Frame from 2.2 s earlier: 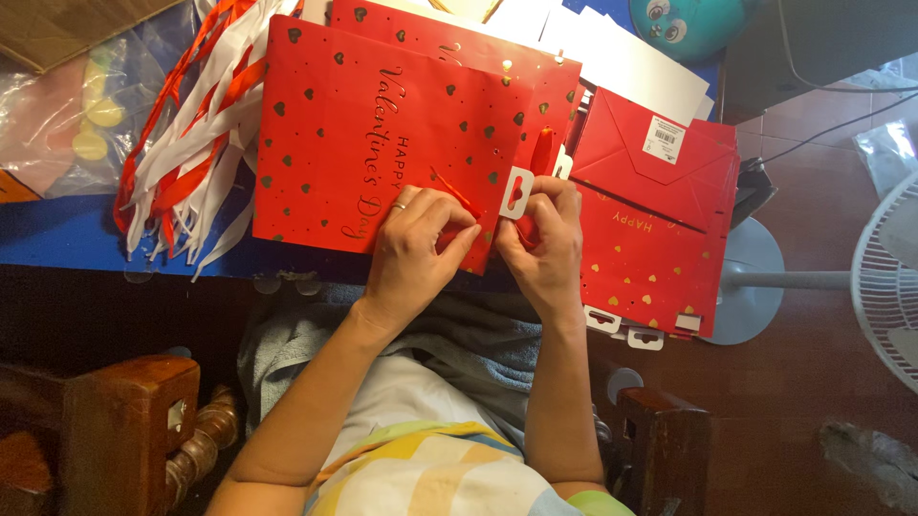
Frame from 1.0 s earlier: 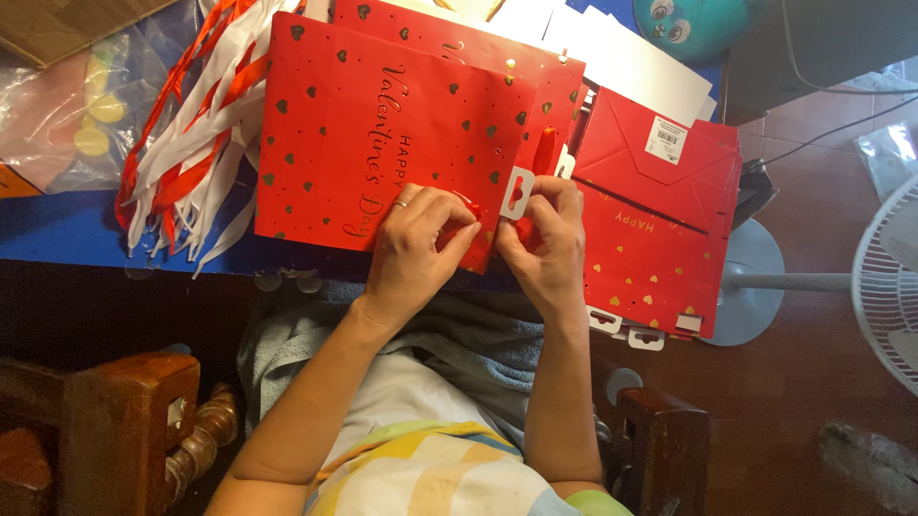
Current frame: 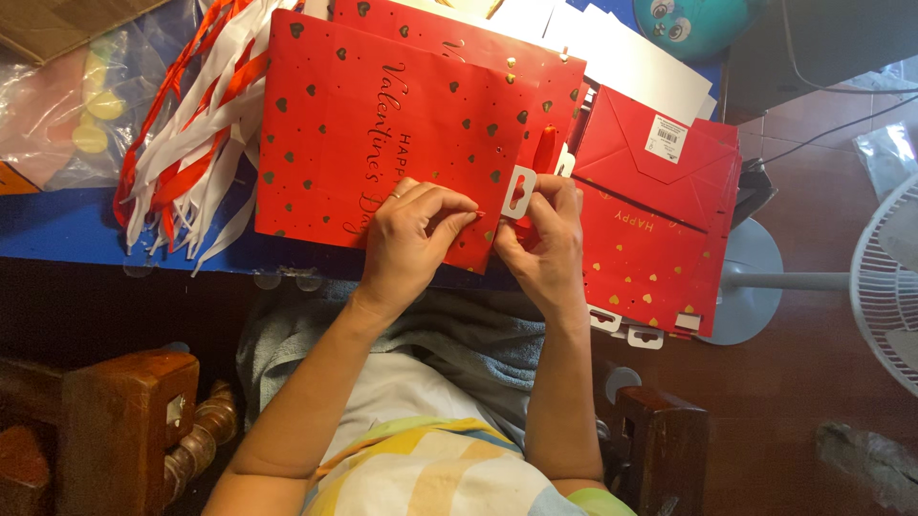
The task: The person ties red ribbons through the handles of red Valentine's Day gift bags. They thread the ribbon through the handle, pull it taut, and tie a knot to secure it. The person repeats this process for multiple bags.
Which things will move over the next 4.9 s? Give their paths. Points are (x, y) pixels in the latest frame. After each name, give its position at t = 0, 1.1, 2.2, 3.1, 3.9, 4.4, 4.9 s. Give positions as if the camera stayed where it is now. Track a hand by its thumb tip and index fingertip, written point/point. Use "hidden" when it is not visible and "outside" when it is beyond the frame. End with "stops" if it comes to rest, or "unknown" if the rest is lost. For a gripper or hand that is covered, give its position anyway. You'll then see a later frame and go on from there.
red Valentine's Day gift bag: (393, 142) (441, 113) (341, 197) (341, 197) (390, 191) (409, 178) (396, 198)
red satin ribbon: (478, 215) (590, 176) (109, 162) (126, 159) hidden hidden hidden
left hand: (469, 220)/(466, 213) (515, 204)/(505, 176) (144, 229)/(154, 209) (323, 275)/(307, 243) (430, 275)/(456, 253) (462, 245)/(504, 230) (475, 207)/(473, 197)
right hand: (499, 232)/(498, 204) (570, 196)/(572, 192) (209, 27)/outside (249, 156)/(233, 104) unknown

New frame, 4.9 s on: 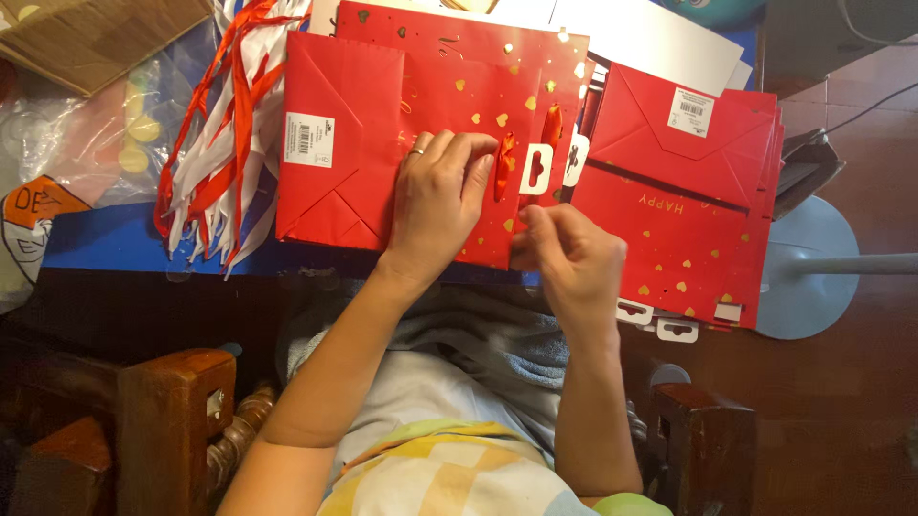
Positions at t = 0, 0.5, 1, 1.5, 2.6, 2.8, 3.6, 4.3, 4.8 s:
red satin ribbon: (503, 166) (496, 173) (469, 170) (468, 159) (461, 166) (472, 169) (474, 181) (469, 183) (459, 152)
left hand: (492, 154)/(489, 143) (501, 150)/(483, 157) (470, 156)/(461, 163) (463, 169)/(455, 173) (458, 172)/(448, 174) (466, 175)/(456, 174) (478, 166)/(473, 159) (489, 158)/(481, 144) (480, 153)/(470, 141)
right hand: (534, 210)/(525, 216) (538, 169)/(541, 152) (485, 158)/(490, 121) (482, 156)/(488, 153) (504, 170)/(505, 145) (503, 159)/(499, 142) (503, 162)/(499, 152) stops

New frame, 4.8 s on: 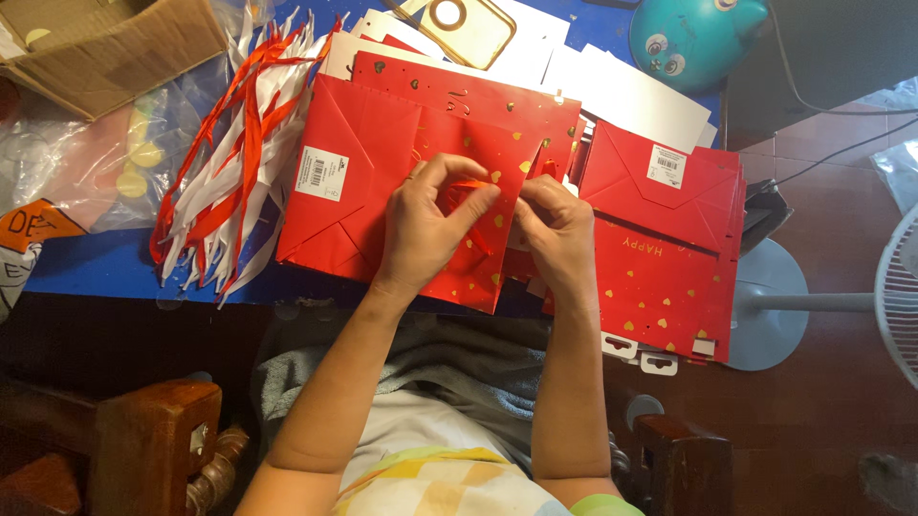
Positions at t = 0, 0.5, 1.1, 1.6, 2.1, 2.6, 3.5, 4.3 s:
right hand: (511, 197)/(504, 188) (511, 200)/(505, 189) (510, 201)/(506, 188) (512, 200)/(507, 192) (511, 201)/(512, 195) (511, 210)/(513, 206) (515, 198)/(512, 188) (515, 198)/(510, 190)

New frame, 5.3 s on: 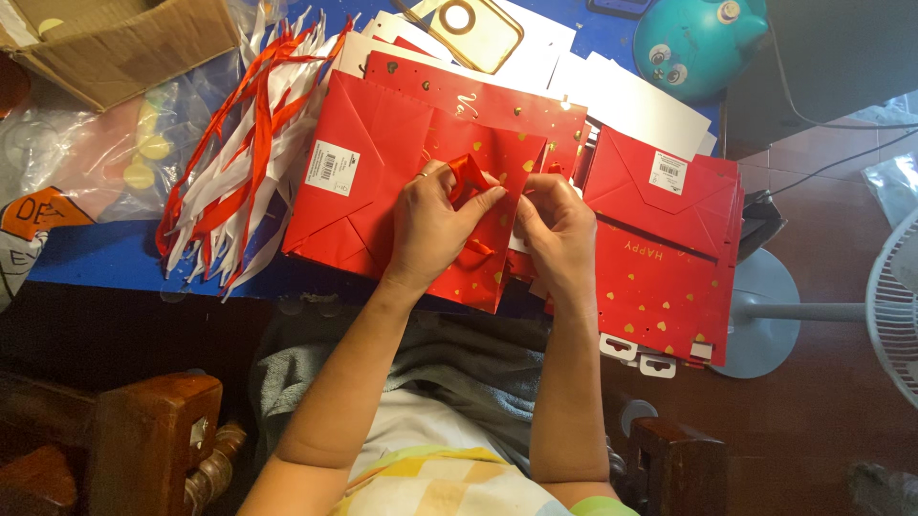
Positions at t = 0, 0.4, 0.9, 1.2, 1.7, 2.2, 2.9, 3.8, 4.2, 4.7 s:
red Valentine's Day gift bag: (416, 191) (416, 190) (418, 190) (416, 192) (417, 189) (414, 172) (406, 168) stops
red satin ribbon: (466, 175) (459, 173) (459, 176) (453, 177) (380, 181) (404, 183) (412, 165) (431, 159) (451, 155) (452, 155)
left hand: (500, 192)/(479, 183) (493, 185)/(479, 174) (496, 189)/(479, 181) (486, 186)/(474, 181) (398, 198)/(358, 179) (487, 269)/(475, 265) (495, 240)/(471, 229) (487, 236)/(472, 222) stops
right hand: (517, 196)/(518, 188) (518, 196)/(516, 195) (522, 197)/(521, 198) (520, 194)/(518, 195) (519, 205)/(516, 202) (519, 232)/(516, 225) (502, 228)/(501, 213) (500, 232)/(499, 220) (498, 227)/(500, 224) (501, 231)/(506, 219)

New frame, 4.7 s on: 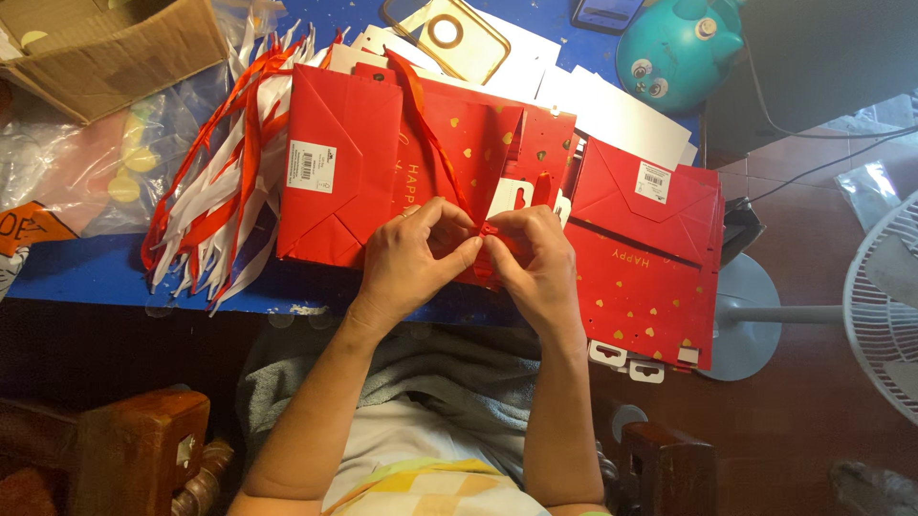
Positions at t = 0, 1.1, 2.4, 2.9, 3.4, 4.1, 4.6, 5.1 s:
red satin ribbon: (445, 165) (466, 158) (443, 170) (467, 221) (477, 225) stops
left hand: (480, 242)/(466, 229) (464, 226)/(495, 190) (477, 229)/(470, 214) (477, 236)/(467, 217) (476, 232)/(467, 217) (473, 232)/(467, 217) stops
right hand: (493, 240)/(498, 228) (500, 237)/(498, 226) (504, 239)/(502, 225) (493, 235)/(492, 225) (497, 249)/(501, 228) (500, 253)/(505, 247) (494, 239)/(490, 222) (497, 252)/(501, 240)

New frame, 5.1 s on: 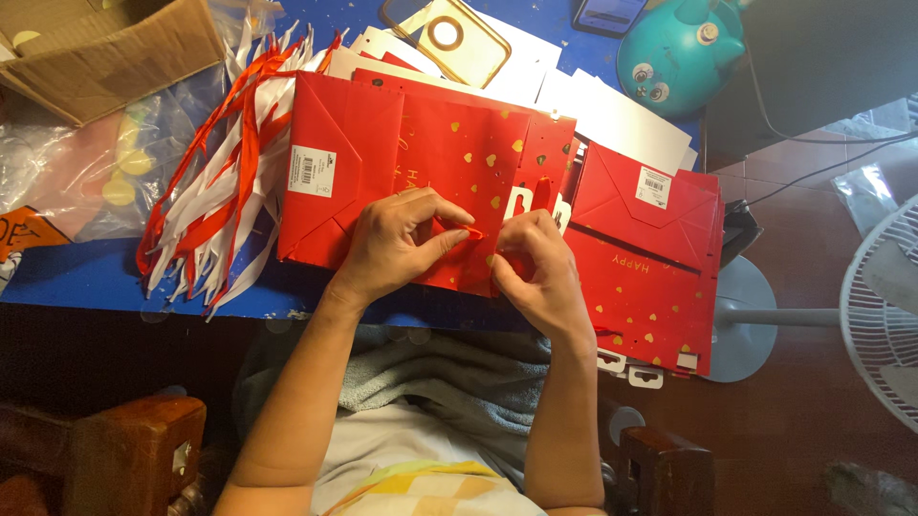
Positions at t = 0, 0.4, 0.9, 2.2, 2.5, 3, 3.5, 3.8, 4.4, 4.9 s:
right hand: (495, 260)/(499, 247) (496, 251)/(494, 240) (490, 249)/(490, 232) (490, 248)/(490, 229) (492, 247)/(495, 240) (490, 248)/(487, 233) (488, 246)/(491, 229) (489, 249)/(487, 224) stops

